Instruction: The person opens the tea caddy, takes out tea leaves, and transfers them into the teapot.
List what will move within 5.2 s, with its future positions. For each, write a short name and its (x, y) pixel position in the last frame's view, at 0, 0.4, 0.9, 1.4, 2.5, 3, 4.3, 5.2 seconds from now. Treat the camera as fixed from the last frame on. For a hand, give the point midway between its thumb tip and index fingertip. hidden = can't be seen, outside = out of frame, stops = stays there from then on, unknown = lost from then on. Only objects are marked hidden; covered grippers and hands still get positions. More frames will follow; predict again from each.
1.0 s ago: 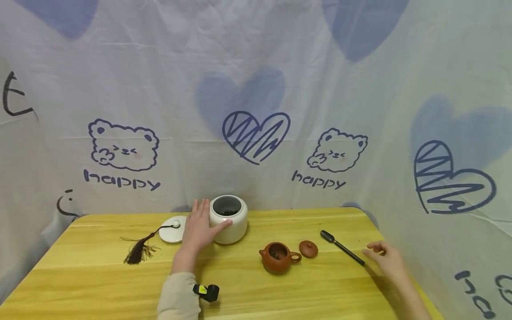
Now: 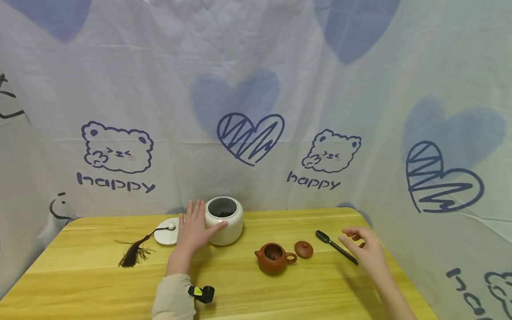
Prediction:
right hand: (334, 229) (316, 236) (303, 236) (297, 225) (317, 221) (304, 231) (299, 241) (299, 240)

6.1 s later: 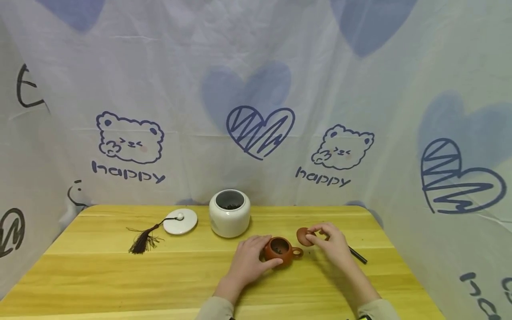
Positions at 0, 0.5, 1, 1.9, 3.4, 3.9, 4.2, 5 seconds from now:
small brown clay teapot lid: (305, 236) (298, 237) (291, 236) (282, 241) (278, 245) stops
right hand: (303, 230) (296, 230) (289, 229) (281, 233) stops

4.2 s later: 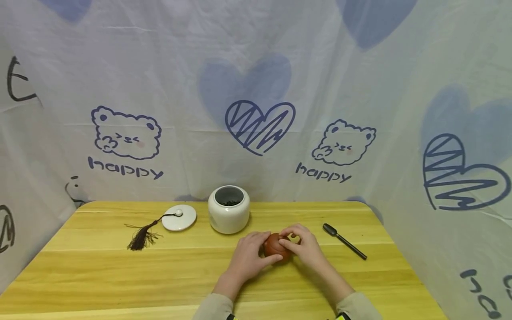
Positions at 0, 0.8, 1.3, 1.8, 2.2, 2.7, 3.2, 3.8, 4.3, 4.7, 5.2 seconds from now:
left hand: (274, 240) (272, 237) (250, 220) (226, 209) (203, 207) (185, 210) (183, 209) (181, 209) (184, 211) stops
right hand: (276, 233) (280, 233) (300, 218) (306, 214) (300, 214) (275, 211) (249, 202) (238, 201) (239, 203) unknown

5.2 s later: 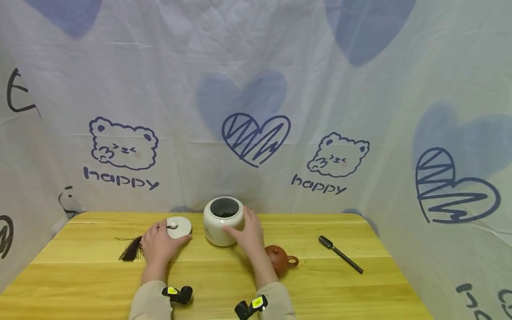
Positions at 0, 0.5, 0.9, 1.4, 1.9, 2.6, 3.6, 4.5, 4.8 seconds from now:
white tea caddy lid with dark tassel: (176, 228) (176, 225) (175, 222) (177, 216) (180, 209) (189, 204) (209, 205) (221, 204) (223, 202)
left hand: (180, 224) (180, 221) (178, 218) (180, 212) (183, 206) (191, 202) (209, 204) (222, 202) (224, 200)

